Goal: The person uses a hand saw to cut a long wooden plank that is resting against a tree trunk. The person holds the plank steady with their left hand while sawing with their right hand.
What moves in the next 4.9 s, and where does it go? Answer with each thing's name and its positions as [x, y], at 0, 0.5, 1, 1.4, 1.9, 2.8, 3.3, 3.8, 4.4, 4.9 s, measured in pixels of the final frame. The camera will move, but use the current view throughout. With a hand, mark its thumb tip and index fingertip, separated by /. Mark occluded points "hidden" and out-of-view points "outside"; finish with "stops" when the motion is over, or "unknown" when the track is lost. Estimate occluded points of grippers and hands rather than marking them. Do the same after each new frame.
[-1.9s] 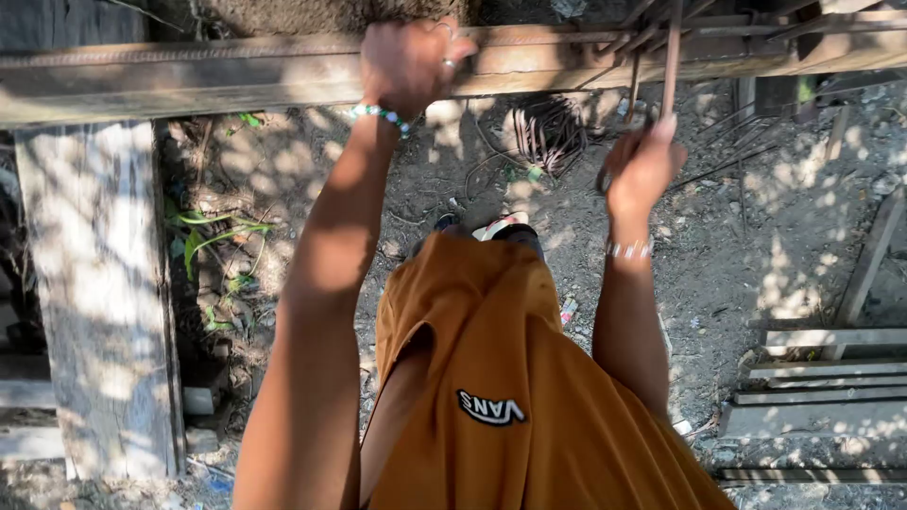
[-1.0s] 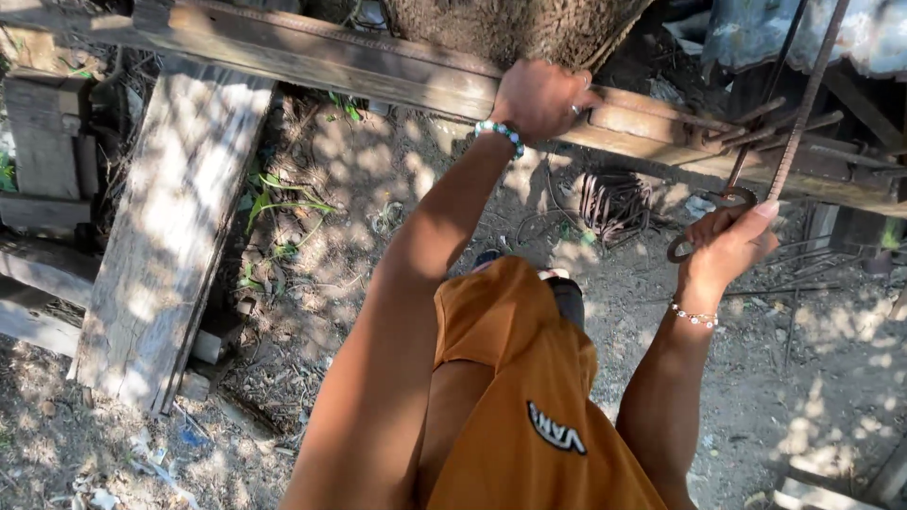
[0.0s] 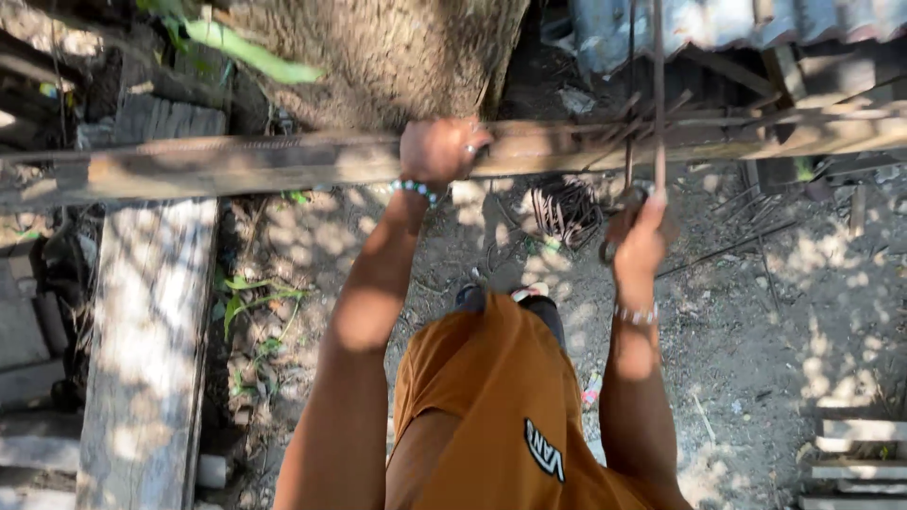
metal-framed hand saw: [658, 106] [650, 165] [638, 165] [625, 179] [632, 168] [628, 169] [666, 122] [667, 208] [663, 151] [646, 83]
left hand: [483, 137]/[466, 138] [479, 144]/[458, 148] [466, 124]/[443, 140] [476, 144]/[445, 149] [481, 141]/[449, 145] [471, 135]/[441, 138] [441, 117]/[417, 134] [447, 130]/[429, 142] [466, 130]/[439, 142] [473, 133]/[451, 142]
right hand: [655, 204]/[633, 223] [659, 274]/[632, 269] [632, 221]/[617, 242] [629, 265]/[602, 298] [628, 260]/[598, 293] [603, 261]/[592, 290] [638, 174]/[622, 208] [641, 298]/[622, 320] [639, 239]/[627, 274] [632, 150]/[617, 189]

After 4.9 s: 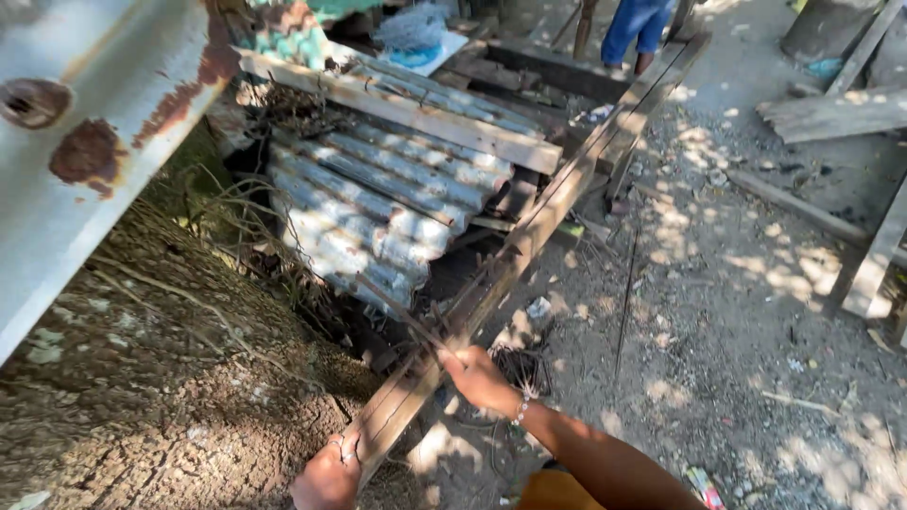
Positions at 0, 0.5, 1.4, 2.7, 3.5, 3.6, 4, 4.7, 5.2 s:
metal-framed hand saw: [408, 320] [483, 393] [485, 378] [418, 323] [464, 374] [466, 373] [477, 383] [489, 385] [433, 330]
right hand: [441, 352]/[458, 378] [539, 454]/[562, 486] [550, 446]/[567, 472] [461, 370]/[484, 391] [515, 432]/[532, 462] [524, 430]/[539, 464] [537, 451]/[541, 477] [572, 458]/[590, 502] [474, 373]/[479, 395]

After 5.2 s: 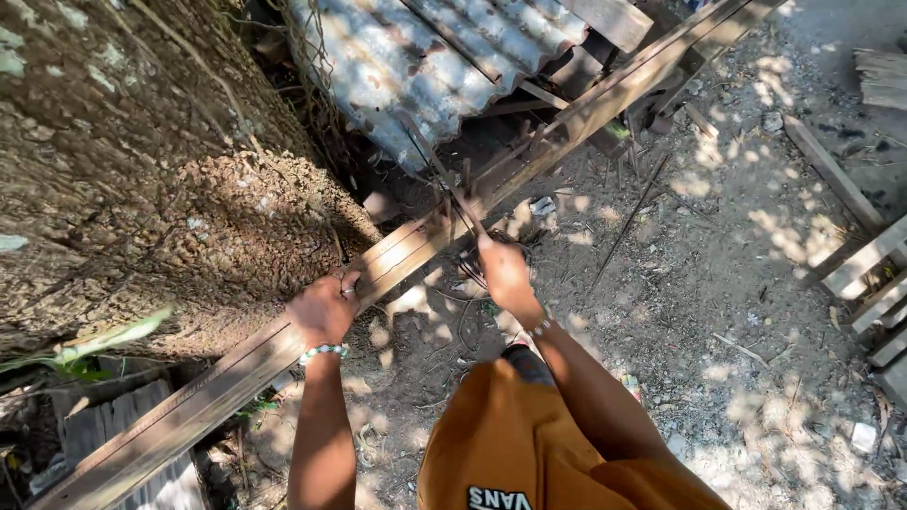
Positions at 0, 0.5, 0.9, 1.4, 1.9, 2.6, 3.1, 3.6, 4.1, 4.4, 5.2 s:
metal-framed hand saw: [451, 191] [478, 235] [457, 196] [471, 215] [496, 254] [470, 204] [468, 206] [494, 245] [442, 170] [487, 230] [491, 234]
left hand: [358, 274]/[338, 299] [359, 278]/[334, 304] [348, 286]/[340, 293] [353, 278]/[339, 301] [357, 277]/[335, 301] [355, 273]/[336, 295] [353, 292]/[333, 306] [351, 284]/[337, 294] stops
right hand: [483, 246]/[480, 268] [520, 307]/[522, 338] [491, 259]/[494, 286] [501, 286]/[511, 293] [541, 367]/[544, 367] [504, 280]/[503, 262] [518, 292]/[507, 269] [547, 336]/[547, 364] [488, 229]/[493, 258] [536, 317]/[536, 323] [532, 317]/[543, 332]

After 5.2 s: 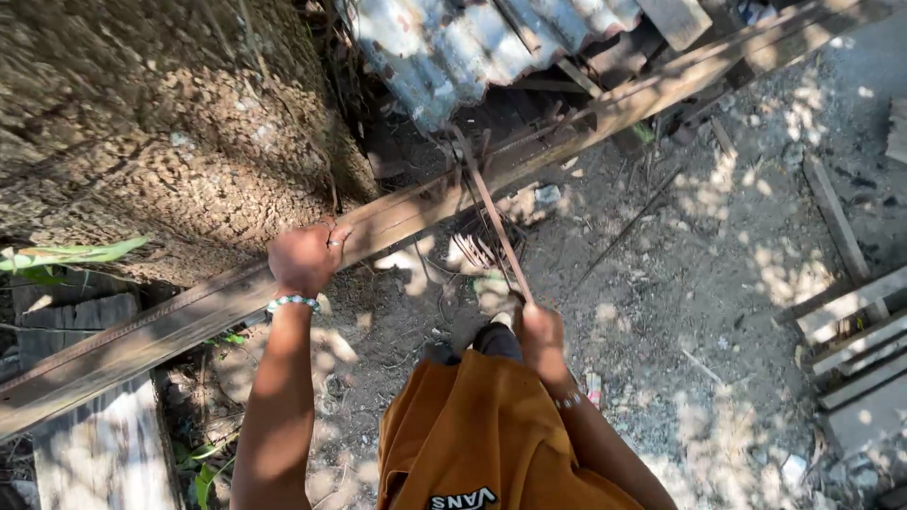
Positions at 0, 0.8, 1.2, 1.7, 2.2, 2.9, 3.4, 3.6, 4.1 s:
metal-framed hand saw: [493, 217] [484, 192] [491, 211] [498, 226] [463, 141] [481, 185] [497, 216] [503, 226] [477, 173]
right hand: [517, 309]/[525, 326] [503, 284]/[505, 269] [519, 288]/[511, 285] [514, 308]/[524, 328] [493, 210]/[486, 245] [504, 278]/[510, 287] [535, 299]/[522, 343] [537, 312]/[532, 353] [515, 254]/[506, 290]

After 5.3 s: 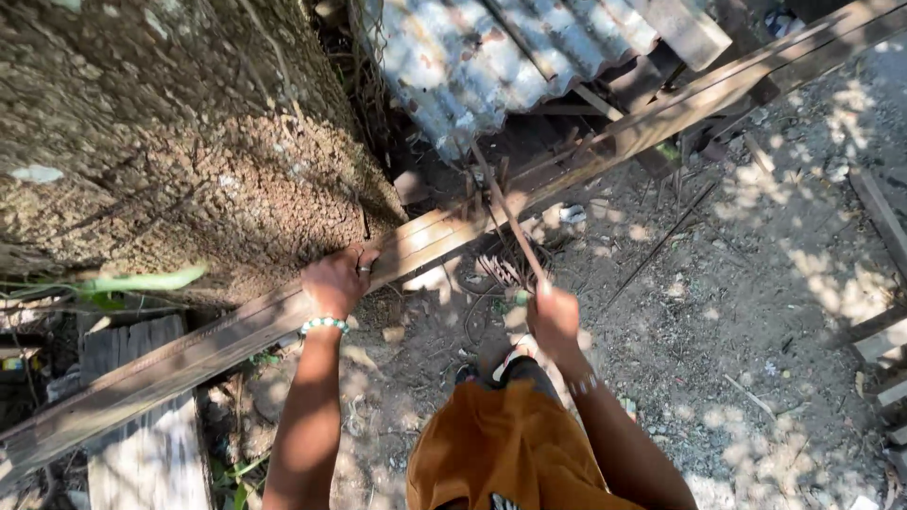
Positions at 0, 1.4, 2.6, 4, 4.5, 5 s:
metal-framed hand saw: [507, 215] [519, 267] [484, 174] [496, 226] [510, 249] [479, 172]
left hand: [370, 257]/[350, 282] [374, 256]/[359, 263] [376, 253]/[359, 267] [369, 262]/[351, 277] stops
right hand: [533, 291]/[536, 320] [560, 366]/[561, 399] [509, 244]/[508, 274] [528, 298]/[527, 331] [548, 342]/[549, 371] [504, 242]/[505, 277]

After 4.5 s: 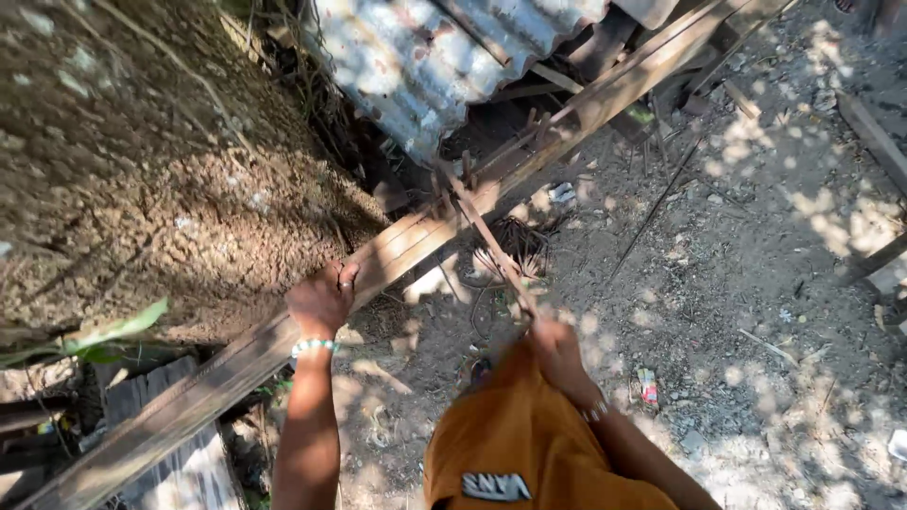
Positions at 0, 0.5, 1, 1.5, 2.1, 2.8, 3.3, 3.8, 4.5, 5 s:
metal-framed hand saw: [488, 238] [443, 167] [488, 239] [462, 205] [457, 189] [454, 198] [488, 256] [459, 203] [443, 181] [485, 253]
right hand: [538, 323]/[545, 352] [479, 232]/[487, 266] [538, 314]/[546, 349] [508, 284]/[509, 313] [501, 259]/[506, 292] [498, 271]/[507, 301] [538, 348]/[542, 374] [486, 261]/[493, 297] [483, 250]/[474, 262] [526, 334]/[540, 363]

